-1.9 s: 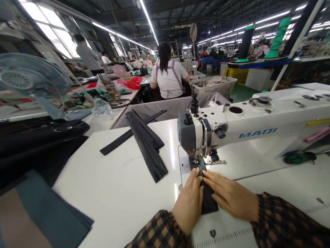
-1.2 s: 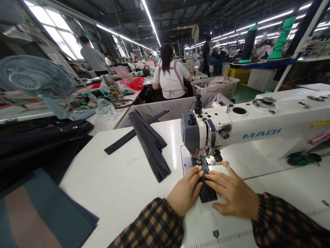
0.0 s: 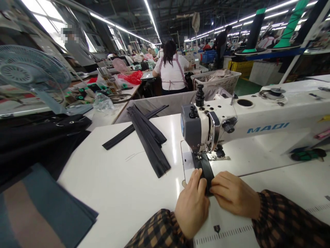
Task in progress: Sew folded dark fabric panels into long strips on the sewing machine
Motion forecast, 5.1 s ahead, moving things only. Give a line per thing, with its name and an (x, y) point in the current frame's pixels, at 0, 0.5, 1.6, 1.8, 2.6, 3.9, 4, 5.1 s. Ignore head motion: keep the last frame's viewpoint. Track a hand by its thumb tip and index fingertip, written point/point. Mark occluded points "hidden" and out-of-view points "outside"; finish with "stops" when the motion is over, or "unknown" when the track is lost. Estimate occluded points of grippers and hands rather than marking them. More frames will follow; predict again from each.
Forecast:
dark folded fabric strip: (204, 167) (204, 167) (202, 160) (203, 161) (201, 163) (201, 161) (201, 161) (179, 115)
left hand: (202, 195)/(208, 186) (204, 184)/(204, 173) (202, 183)/(207, 175) (200, 183)/(205, 178) (206, 188)/(207, 187) (200, 179)/(204, 175) (199, 177)/(203, 174) (188, 168)/(192, 166)
right hand: (218, 192)/(211, 192) (215, 183)/(205, 174) (215, 184)/(205, 178) (214, 181)/(205, 178) (214, 183)/(207, 183) (208, 175)/(206, 176) (209, 173)/(205, 173) unknown

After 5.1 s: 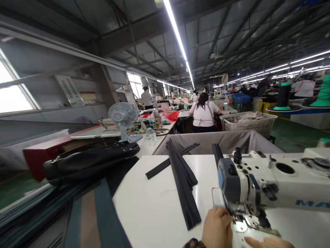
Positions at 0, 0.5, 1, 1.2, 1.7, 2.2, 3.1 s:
dark folded fabric strip: (219, 157) (219, 157) (178, 196) (173, 211) (190, 239) (192, 232) (186, 211)
left hand: (229, 222)/(233, 220) (222, 192)/(221, 192) (186, 216)/(182, 195) outside/(182, 211) outside/(186, 229) outside/(190, 221) outside/(193, 216)

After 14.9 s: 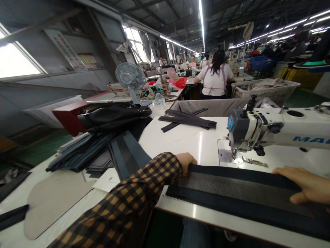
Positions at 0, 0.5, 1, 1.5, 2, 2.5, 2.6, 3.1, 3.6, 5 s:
dark teal fabric panel: (242, 192) (239, 198) (219, 205) (240, 196) (241, 190) (238, 189) (238, 190) (245, 201) (246, 205) (244, 189)
gray interlining strip: (242, 191) (239, 196) (214, 205) hidden hidden hidden hidden hidden hidden hidden
left hand: (185, 177)/(193, 171) (188, 189)/(193, 181) (214, 181)/(222, 179) (234, 184)/(241, 178) (238, 176)/(241, 178) (232, 167)/(232, 161) (231, 167)/(229, 159) (229, 186)/(233, 171) (233, 182)/(235, 169) (233, 168)/(232, 156)
right hand: (292, 192)/(274, 176) (304, 211)/(283, 199) (245, 234)/(236, 216) (246, 191)/(238, 174) (246, 186)/(239, 174) (247, 189)/(237, 172) (246, 189)/(237, 173) (246, 189)/(237, 171) (248, 189)/(238, 171) (245, 176)/(235, 160)

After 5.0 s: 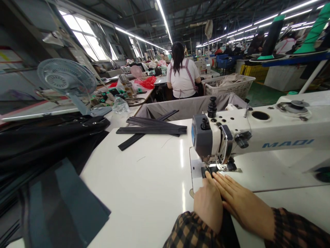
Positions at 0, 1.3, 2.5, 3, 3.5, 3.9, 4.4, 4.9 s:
dark teal fabric panel: (227, 224) (228, 224) hidden outside outside (229, 228) (232, 234) (228, 233)
left hand: (210, 192)/(209, 173) (212, 190)/(213, 179) unknown

